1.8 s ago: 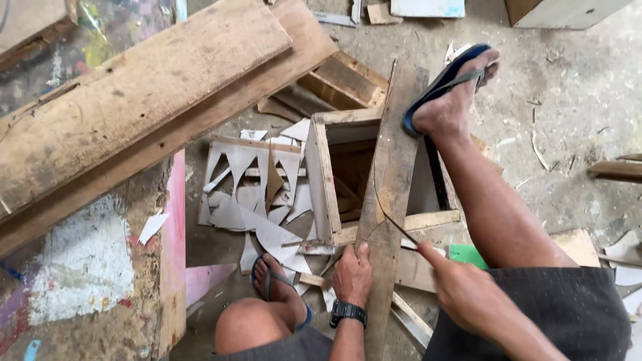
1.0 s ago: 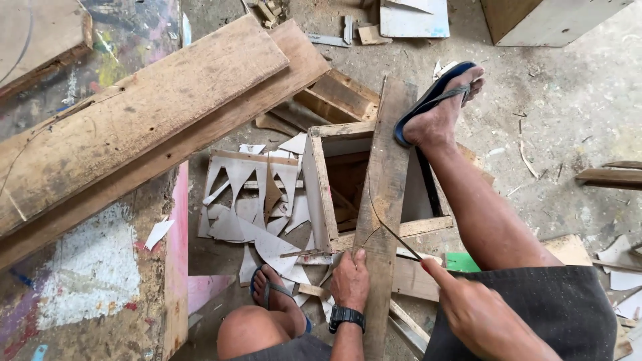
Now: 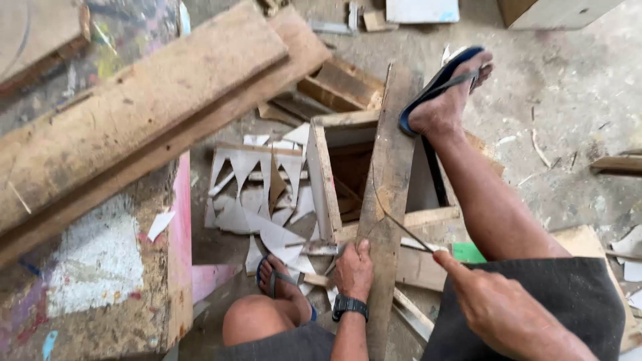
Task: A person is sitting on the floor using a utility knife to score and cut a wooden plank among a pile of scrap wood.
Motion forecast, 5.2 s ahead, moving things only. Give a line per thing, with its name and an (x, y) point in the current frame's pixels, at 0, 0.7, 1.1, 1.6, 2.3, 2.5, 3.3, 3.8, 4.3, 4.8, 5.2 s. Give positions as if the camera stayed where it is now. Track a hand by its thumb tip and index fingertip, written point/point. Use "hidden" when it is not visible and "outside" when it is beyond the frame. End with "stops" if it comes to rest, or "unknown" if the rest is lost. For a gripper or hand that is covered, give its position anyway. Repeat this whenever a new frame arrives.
red-handled narrow hand saw: (431, 251) (386, 209) (432, 252) (385, 206) (402, 223) (405, 224) (393, 213) (418, 230) (395, 216) (427, 232) (398, 217)
right hand: (477, 61)/(489, 65) (484, 58)/(488, 62) (414, 72)/(486, 48) (485, 53)/(486, 57) (484, 59)/(490, 60) (486, 62)/(492, 63) (483, 52)/(485, 64) (477, 60)/(490, 58) (493, 54)/(497, 57) (474, 60)/(493, 55) (488, 57)/(490, 66)

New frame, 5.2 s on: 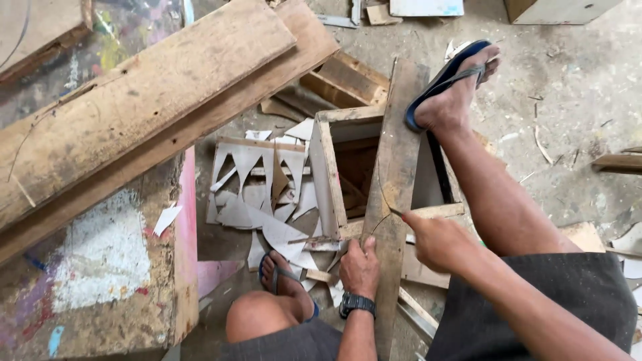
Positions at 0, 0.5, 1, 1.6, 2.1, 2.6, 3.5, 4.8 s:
red-handled narrow hand saw: (400, 214) (390, 211) (427, 238) (383, 211) (394, 216) stops
right hand: (496, 53)/(495, 63) (430, 72)/(494, 48) (416, 68)/(486, 40) (486, 52)/(497, 58) (425, 80)/(494, 47) (440, 53)/(494, 46) (412, 72)/(486, 43) (430, 75)/(487, 46)

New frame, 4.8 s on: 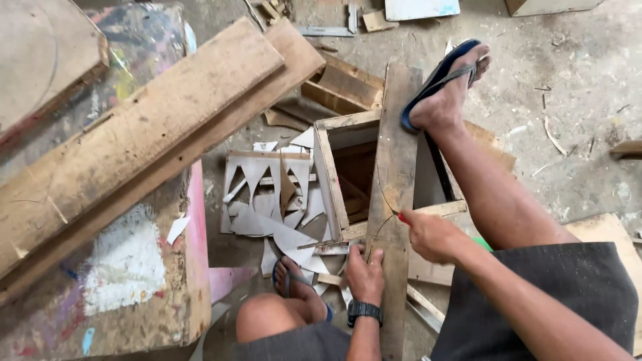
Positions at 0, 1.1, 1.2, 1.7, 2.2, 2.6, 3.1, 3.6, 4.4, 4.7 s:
red-handled narrow hand saw: (400, 216) (400, 222) (401, 218) (422, 232) (432, 250) (442, 253) (433, 270) (431, 270) (434, 274) (422, 261)
thin grey-brown plank with curved cut: (395, 206) (399, 220) (399, 220) (399, 211) (395, 201) (401, 199) (401, 230) stops
curved pointed wood offcut: hidden (338, 201) (299, 205) (242, 198) stops
left hand: (379, 254)/(367, 250) (349, 234)/(346, 240) (356, 237)/(316, 238) (381, 289)/(364, 274) (359, 236)/(359, 236) (357, 231)/(356, 230) (321, 248)/(335, 223) (374, 231)/(360, 228) (374, 230)/(370, 229) (376, 234)/(370, 229)
right hand: (428, 82)/(482, 51) (411, 85)/(478, 58) (410, 86)/(478, 59) (466, 125)/(485, 93) (449, 286)/(438, 247) (450, 287)/(453, 247) (449, 306)/(440, 267) (444, 305)/(438, 265) (451, 311)/(440, 272) (435, 294)/(428, 260)

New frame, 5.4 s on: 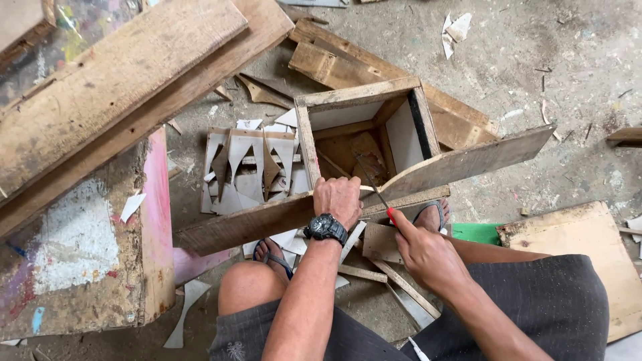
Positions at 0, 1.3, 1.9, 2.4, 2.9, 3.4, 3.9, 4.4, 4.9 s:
red-handled narrow hand saw: (390, 213) (385, 202) (386, 203) (390, 209) (418, 250) (390, 208) (389, 207) (412, 241) (420, 226)
right hand: (400, 237)/(395, 208) (395, 225)/(392, 200) (393, 227)/(386, 204) (398, 237)/(396, 205) (433, 293)/(426, 248) (401, 236)/(397, 204) (399, 232)/(396, 204) (426, 277)/(419, 241) (434, 254)/(430, 225)

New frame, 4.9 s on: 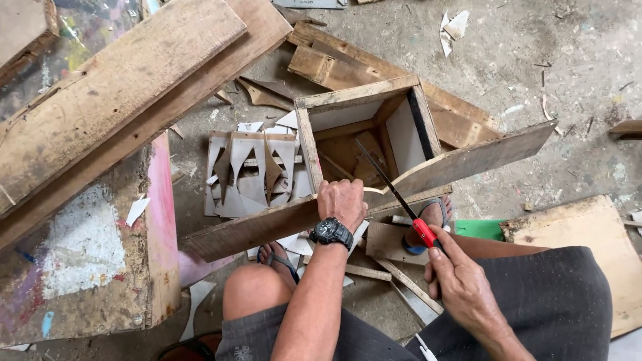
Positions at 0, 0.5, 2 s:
red-handled narrow hand saw: (419, 226) (419, 251) (449, 259)
right hand: (433, 253)/(429, 225) (431, 290)/(430, 249) (453, 254)/(445, 257)

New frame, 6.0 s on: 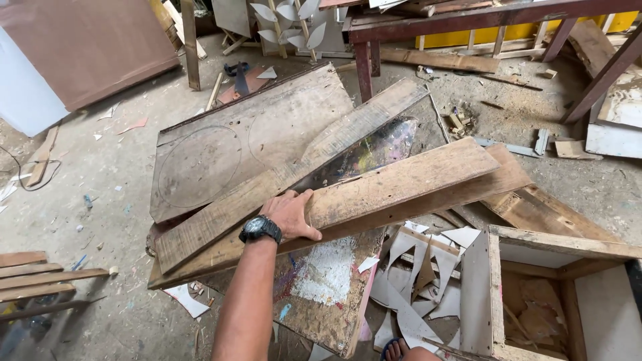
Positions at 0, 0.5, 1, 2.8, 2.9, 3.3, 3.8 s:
light brown plank with pencil marks: (336, 204) (405, 225) (542, 344) outside outside outside outside
left hand: (322, 240)/(309, 193) (379, 277)/(362, 223) outside/(549, 305) outside/(614, 356) outside/(571, 329) outside/(538, 329) outside/(527, 334)

